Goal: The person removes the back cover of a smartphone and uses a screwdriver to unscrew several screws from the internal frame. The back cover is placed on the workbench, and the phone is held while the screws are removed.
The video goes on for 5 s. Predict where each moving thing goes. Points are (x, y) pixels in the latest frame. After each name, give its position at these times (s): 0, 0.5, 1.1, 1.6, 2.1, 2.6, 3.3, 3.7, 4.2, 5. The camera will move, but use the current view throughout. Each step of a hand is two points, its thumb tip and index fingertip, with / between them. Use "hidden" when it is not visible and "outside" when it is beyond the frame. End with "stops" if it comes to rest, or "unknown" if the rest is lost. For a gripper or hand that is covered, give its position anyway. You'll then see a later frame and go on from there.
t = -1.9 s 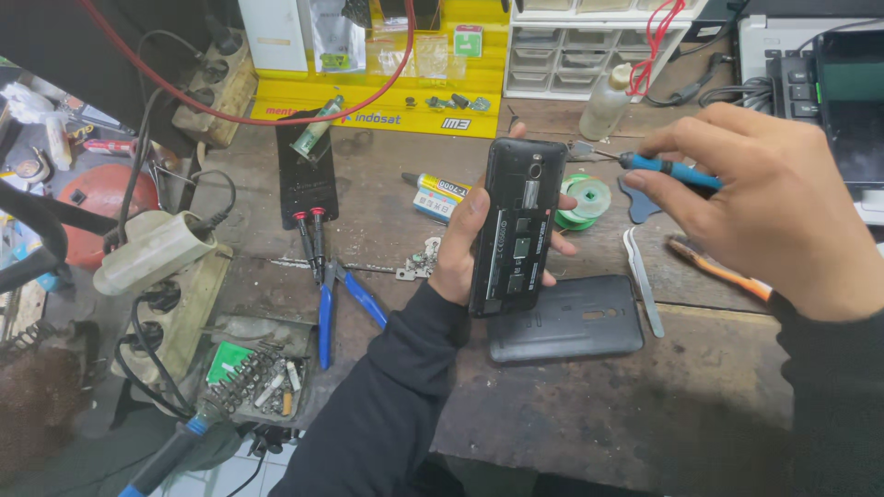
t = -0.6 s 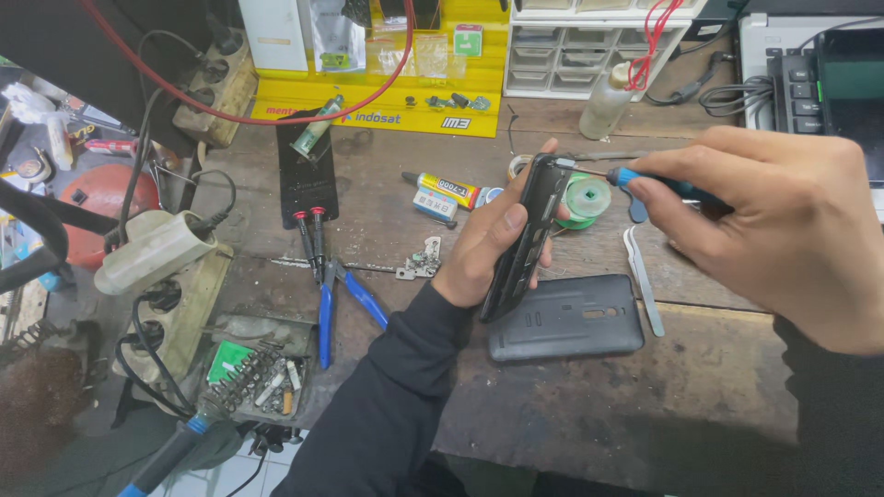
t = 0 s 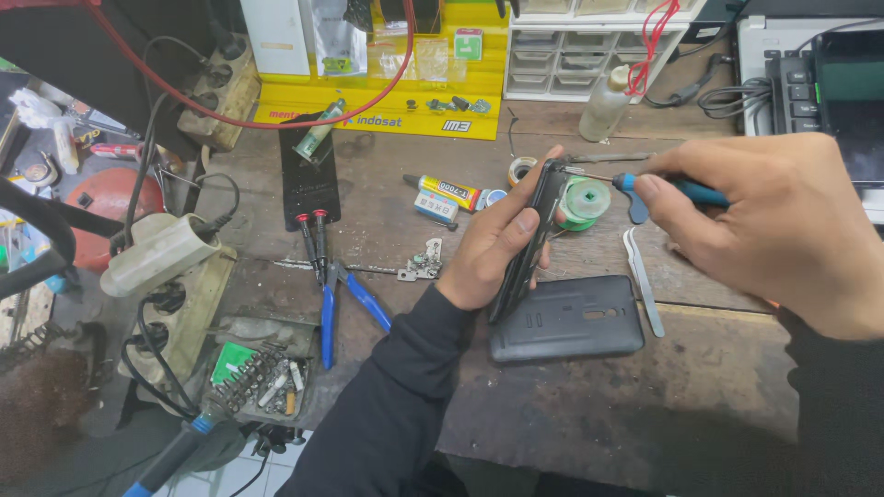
blue and black precision screwdriver: (645, 185) (646, 182) (646, 183) (644, 181) (643, 182) (642, 186) (612, 211) stops
left hand: (536, 212)/(552, 150) (533, 207)/(548, 145) (533, 208)/(550, 145) (533, 207)/(550, 146) (530, 207)/(547, 147) (518, 202)/(545, 145) (506, 193)/(537, 138) (501, 191)/(533, 137) (503, 184)/(531, 136) (512, 185)/(536, 136)
right hand: (648, 179)/(650, 185) (625, 188)/(639, 162) (636, 175)/(645, 184) (623, 194)/(642, 157) (628, 193)/(646, 171) (625, 195)/(641, 176) (598, 228)/(608, 204) (597, 222)/(610, 212) (589, 226)/(610, 211) (597, 223)/(609, 194)

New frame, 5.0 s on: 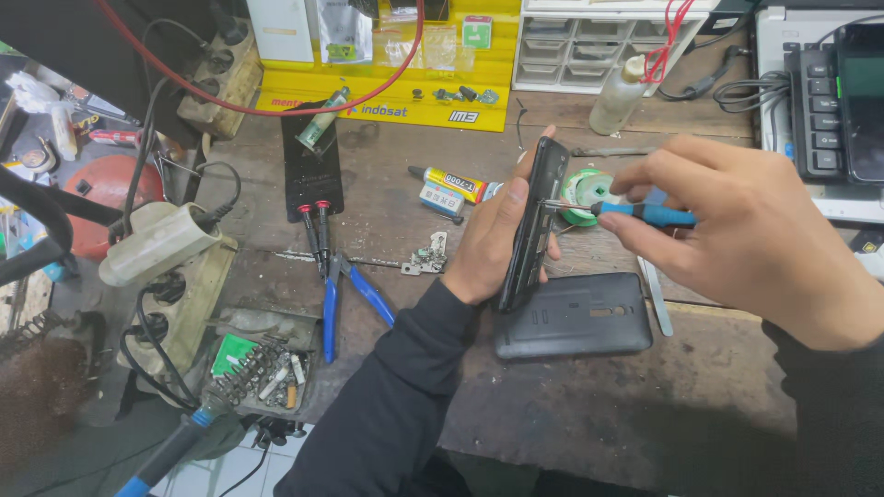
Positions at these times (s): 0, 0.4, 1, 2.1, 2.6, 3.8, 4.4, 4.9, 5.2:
blue and black precision screwdriver: (623, 211) (623, 209) (620, 208) (622, 206) (614, 206) (610, 223) (605, 220) (603, 228) (603, 236)
left hand: (522, 180)/(547, 130) (525, 182)/(547, 129) (519, 178)/(541, 128) (514, 176)/(537, 127) (510, 173)/(535, 126) (507, 173)/(531, 121) (511, 171)/(522, 117) stops
right hand: (608, 220)/(621, 192) (607, 221)/(621, 191) (609, 218)/(614, 185) (612, 216)/(637, 210) (607, 218)/(622, 203) (599, 235)/(608, 217) (608, 218)/(614, 213) (594, 236)/(608, 225) (595, 238)/(613, 238)

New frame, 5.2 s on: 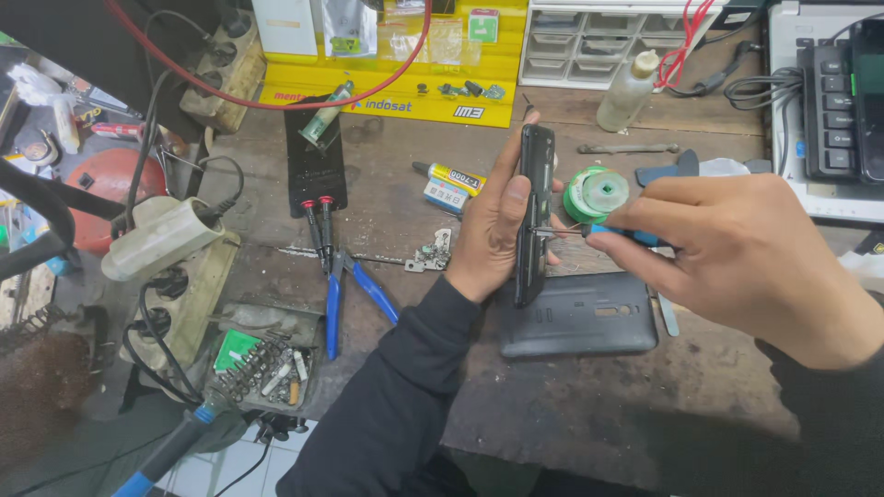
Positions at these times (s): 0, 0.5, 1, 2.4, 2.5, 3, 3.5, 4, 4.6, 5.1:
black smartphone without back cover: (535, 215) (535, 215) (535, 214) (532, 212) (531, 211) (526, 206) (515, 200) stops
blue and black precision screwdriver: (610, 233) (612, 233) (613, 234) (609, 232) (608, 232) (610, 230) (604, 241) (597, 250) (584, 254) (591, 259)
left hand: (527, 179)/(526, 118) (525, 177)/(526, 116) (525, 177)/(526, 116) (519, 173)/(523, 117) (517, 175)/(522, 116) (500, 164)/(511, 113) (482, 158)/(502, 116) (489, 161)/(500, 110) (492, 164)/(495, 114) (500, 167)/(501, 111)
right hand: (602, 235)/(620, 236) (599, 254)/(610, 215) (610, 236)/(623, 227) (607, 238)/(612, 224) (598, 247)/(597, 207) (605, 242)/(611, 225) (600, 256)/(598, 240) (594, 258)/(590, 244) (587, 256)/(617, 263) (584, 279)/(586, 233)

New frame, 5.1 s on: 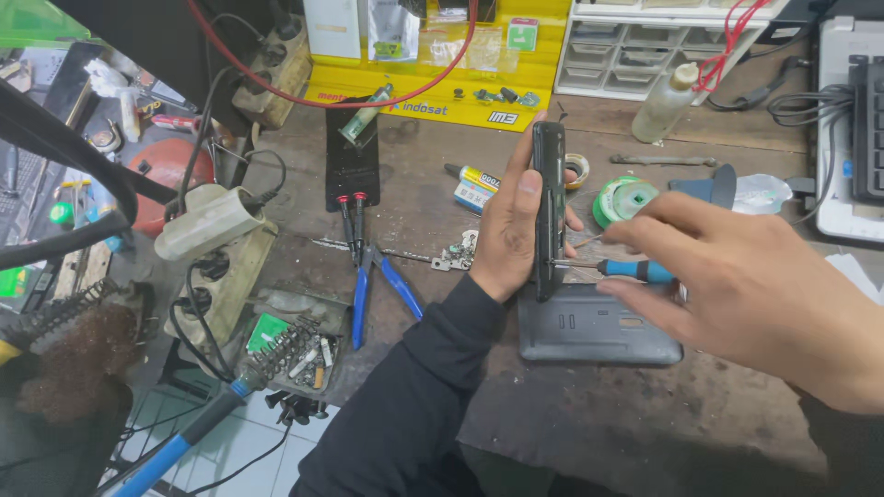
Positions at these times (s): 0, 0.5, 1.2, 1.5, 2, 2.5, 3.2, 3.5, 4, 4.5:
black smartphone without back cover: (548, 210) (548, 208) (546, 208) (546, 207) (544, 206) (541, 202) (533, 194) (528, 191) stops
blue and black precision screwdriver: (622, 268) (624, 267) (622, 265) (623, 265) (623, 265) (631, 255) (619, 265) (628, 256) (600, 269) (597, 269)
left hand: (534, 172)/(538, 118) (532, 172)/(534, 120) (530, 172)/(532, 120) (528, 169)/(534, 115) (528, 168)/(532, 116) (516, 163)/(522, 112) (490, 157)/(553, 136) (479, 155)/(560, 138) (478, 154)/(554, 138) (485, 155)/(513, 117)
right hand: (613, 287)/(617, 241) (622, 281)/(625, 250) (621, 280)/(625, 255) (621, 282)/(624, 254) (617, 280)/(617, 252) (634, 268)/(627, 250) (631, 272)/(617, 256) (643, 262)/(622, 246) (619, 277)/(599, 264) (613, 270)/(597, 263)

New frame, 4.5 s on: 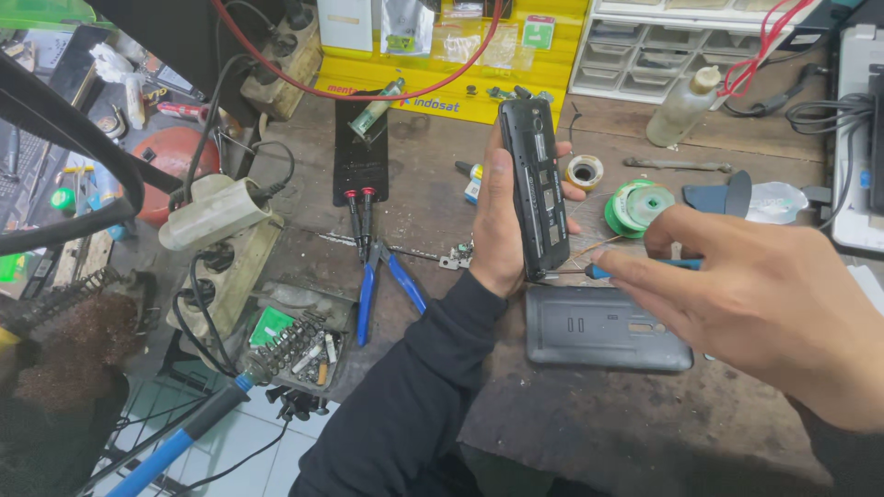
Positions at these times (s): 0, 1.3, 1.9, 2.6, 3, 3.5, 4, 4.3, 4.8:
left hand: (501, 153)/(529, 115) (498, 156)/(523, 113) (498, 155)/(517, 109) (491, 161)/(493, 110) stops
right hand: (627, 274)/(611, 266) (612, 288)/(610, 273) (605, 288)/(627, 270) (610, 286)/(627, 275) (615, 285)/(627, 275) (607, 294)/(613, 254) (610, 288)/(611, 264) (614, 288)/(623, 265) (611, 290)/(619, 264)

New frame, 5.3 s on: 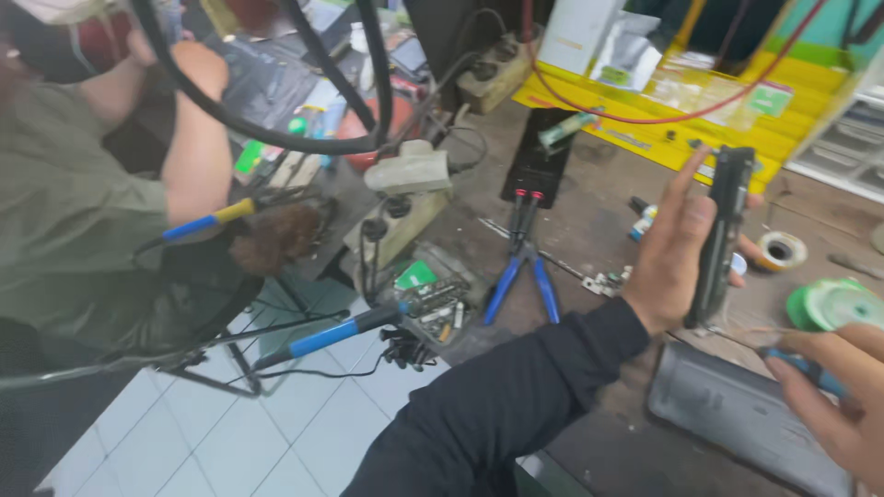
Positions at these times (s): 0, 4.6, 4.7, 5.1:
black smartphone without back cover: (720, 237) (731, 250) (698, 239) (686, 227)
blue and black precision screwdriver: (785, 359) hidden (868, 336) (788, 373)
left hand: (702, 200)/(703, 147) (674, 203)/(786, 193) (639, 191)/(752, 188) (632, 188)/(736, 170)

